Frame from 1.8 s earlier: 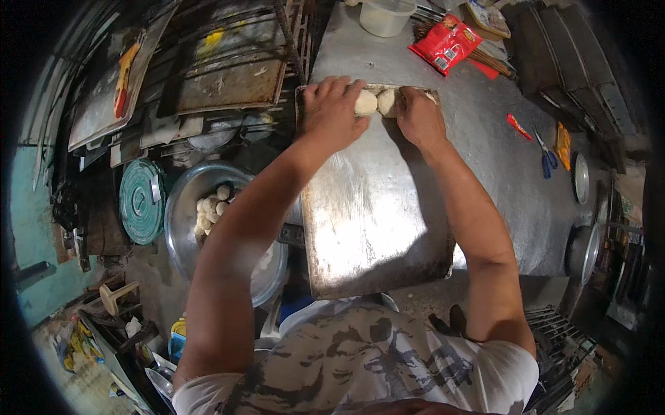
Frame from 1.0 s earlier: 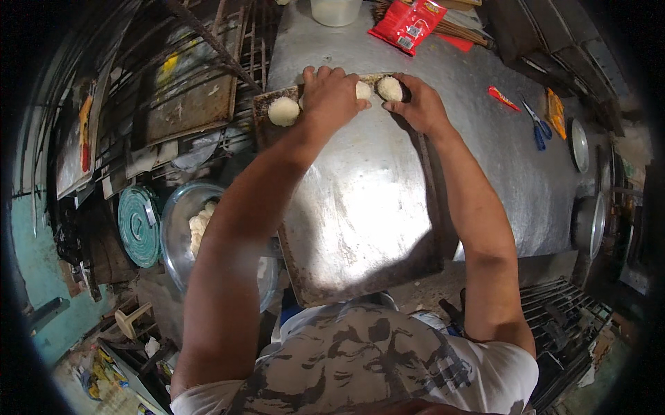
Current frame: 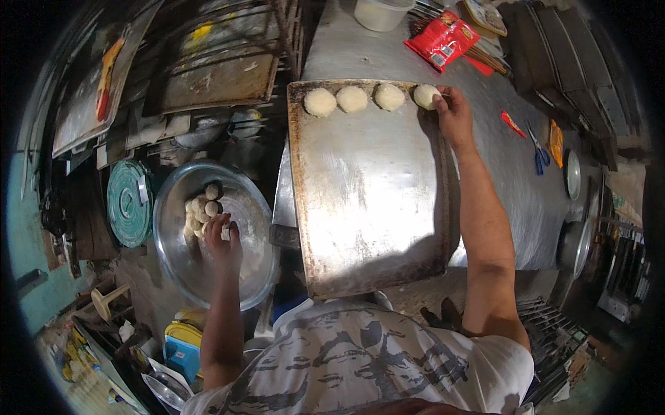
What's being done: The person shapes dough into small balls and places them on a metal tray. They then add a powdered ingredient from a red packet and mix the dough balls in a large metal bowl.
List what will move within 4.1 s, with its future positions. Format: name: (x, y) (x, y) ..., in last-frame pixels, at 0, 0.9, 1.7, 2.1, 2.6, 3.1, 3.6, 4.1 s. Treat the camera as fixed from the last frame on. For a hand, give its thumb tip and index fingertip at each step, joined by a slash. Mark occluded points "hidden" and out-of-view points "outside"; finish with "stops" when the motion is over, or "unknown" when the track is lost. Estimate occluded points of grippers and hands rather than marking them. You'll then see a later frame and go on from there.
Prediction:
dough ball: (426, 96) (420, 113) stops
dough ball: hidden hidden (214, 234) (220, 235) (232, 259) (220, 268) (351, 140) (358, 134)
left hand: (232, 226)/(228, 215) (238, 261)/(234, 255) (214, 247)/(204, 239) (230, 276)/(227, 266) (230, 276)/(225, 268) (222, 271)/(215, 264) (320, 151)/(306, 133) (334, 150)/(320, 120)
right hand: (435, 96)/(436, 90) (408, 112)/(426, 81) (221, 247)/(221, 232) (222, 241)/(223, 230) (237, 268)/(231, 254) (224, 277)/(222, 265) (347, 160)/(352, 135) (357, 151)/(363, 121)

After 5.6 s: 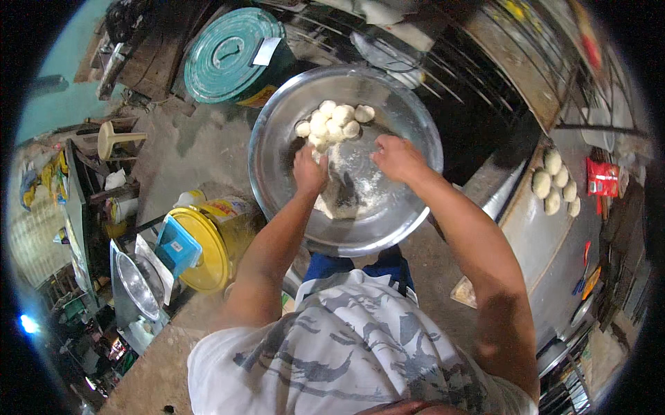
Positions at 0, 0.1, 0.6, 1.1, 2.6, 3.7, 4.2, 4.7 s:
dough ball: hidden hidden hidden hidden (551, 192) (562, 209) stops
dough ball: (351, 129) (351, 129) (348, 151) (352, 154) (561, 206) (568, 221) stops
dough ball: hidden hidden hidden hidden hidden (351, 176) (353, 180) (535, 216)
left hand: (325, 159)/(314, 146) (322, 136)/(311, 119) (320, 191)/(319, 179) (321, 186)/(316, 178) (566, 203)/(573, 196) (325, 200)/(326, 185) (314, 174)/(314, 183) (497, 199)/(501, 191)
right hand: (376, 158)/(379, 143) (359, 146)/(364, 135) (343, 161)/(351, 153) (350, 156)/(353, 147) (565, 216)/(567, 207) (347, 182)/(349, 167) (345, 182)/(354, 173) (538, 222)/(540, 199)

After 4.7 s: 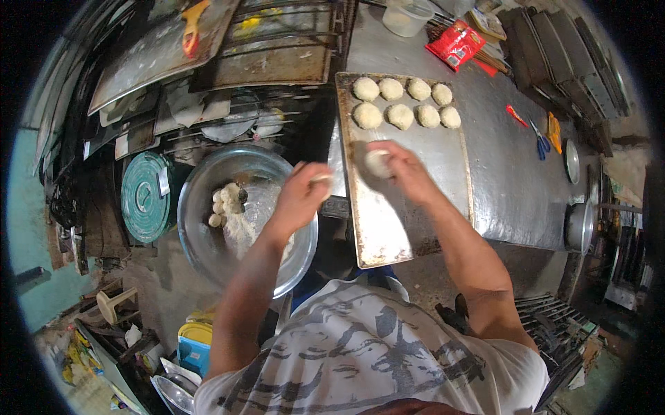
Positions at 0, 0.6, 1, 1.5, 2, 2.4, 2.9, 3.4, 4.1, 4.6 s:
dough ball: (323, 185) (377, 149) (375, 144) (375, 144) (375, 149) stops
dough ball: (378, 162) (412, 144) (405, 147) (405, 144) (410, 154) stops
dough ball: hidden hidden hidden hidden (196, 241) (207, 249) (218, 258) (220, 255) (288, 213) (380, 162)
dough ball: hidden hidden hidden hidden hidden hidden (238, 209) (228, 229) (264, 210) (452, 147)
left hand: (323, 185)/(326, 174) (383, 160)/(373, 128) (379, 159)/(372, 128) (379, 166)/(378, 134) (366, 188)/(360, 158) (219, 229)/(209, 222) (233, 255)/(227, 249) (226, 255)/(228, 242) (258, 253)/(248, 252) (368, 173)/(362, 153)
right hand: (377, 166)/(367, 145) (417, 159)/(421, 134) (411, 147)/(415, 135) (414, 147)/(416, 130) (409, 164)/(414, 142) (259, 211)/(256, 200) (230, 217)/(238, 205) (222, 229)/(221, 227) (263, 197)/(261, 196) (448, 151)/(461, 139)

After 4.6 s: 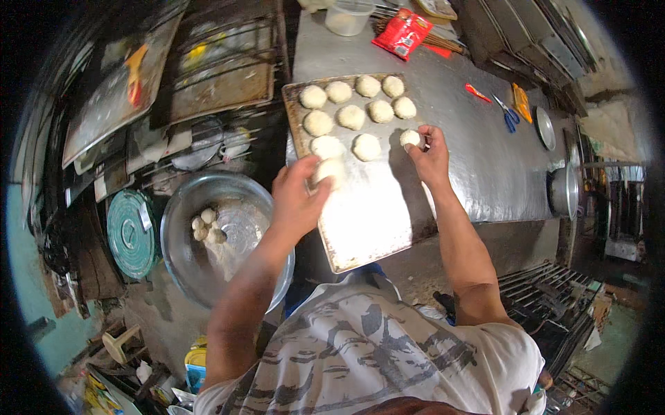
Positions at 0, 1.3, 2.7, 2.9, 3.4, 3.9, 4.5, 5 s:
dough ball: (329, 172) (396, 131) (390, 147) stops
dough ball: hidden hidden (201, 244) (209, 261) (225, 258) (338, 189) stops
dough ball: hidden hidden (217, 239) (219, 246) (228, 256) (372, 178) (375, 177) (278, 263)
left hand: (323, 184)/(314, 165) (390, 144)/(389, 130) (205, 247)/(200, 248) (213, 267)/(205, 262) (229, 261)/(223, 255) (334, 188)/(326, 176) (314, 196)/(311, 187) (231, 288)/(228, 282)
right hand: (406, 146)/(417, 131) (420, 142)/(418, 131) (216, 246)/(219, 234) (222, 256)/(219, 246) (227, 261)/(228, 248) (373, 177)/(379, 166) (383, 177)/(383, 169) (265, 272)/(264, 256)

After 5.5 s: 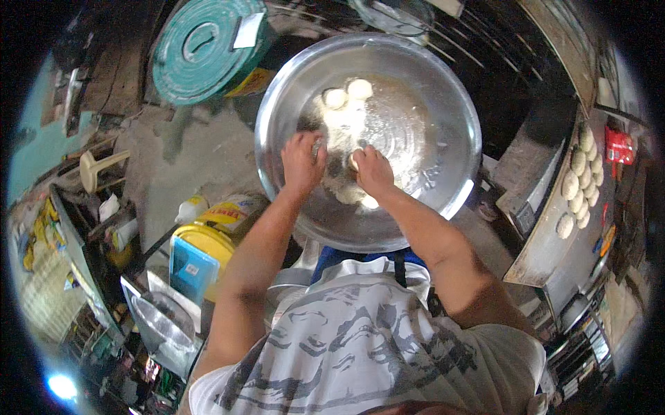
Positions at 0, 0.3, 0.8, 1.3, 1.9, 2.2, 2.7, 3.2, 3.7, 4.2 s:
dough ball: (357, 160) (394, 166) (551, 205) (566, 222) (566, 222) (566, 222) (566, 222) (566, 222) (569, 219) (571, 216)
dough ball: hidden hidden hidden (446, 182) (413, 178) (412, 181) (494, 201) (574, 220) stops
dough ball: hidden hidden hidden (434, 199) (379, 180) (359, 178) (355, 153) (573, 210) (587, 240) (581, 230)
left hand: (323, 147)/(320, 133) (361, 98)/(356, 77) (354, 117)/(340, 100) (450, 204)/(446, 171) (379, 187)/(381, 172) (362, 185)/(359, 168) (353, 154)/(352, 134) (568, 225)/(576, 198) (581, 253)/(592, 232) (571, 233)/(584, 215)
right hand: (360, 171)/(360, 156) (391, 174)/(400, 160) (562, 209)/(567, 204) (483, 210)/(491, 181) (427, 181)/(417, 167) (428, 183)/(419, 171) (510, 215)/(515, 191) (579, 232)/(587, 220) (584, 246)/(590, 231) (580, 237)/(583, 228)

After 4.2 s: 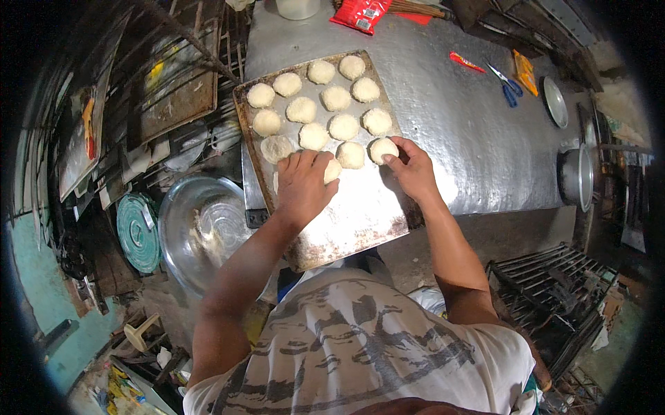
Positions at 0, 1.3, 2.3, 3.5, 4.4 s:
dough ball: (383, 151) (240, 254) (364, 166) hidden (398, 151)
left hand: (335, 185)/(328, 155) (232, 257)/(231, 253) (316, 201)/(311, 179) (222, 243)/(214, 256) (225, 274)/(217, 268)
right hand: (387, 160)/(392, 144) (306, 220)/(306, 196) (347, 183)/(351, 166) (330, 209)/(331, 195) (350, 47)/(355, 49)

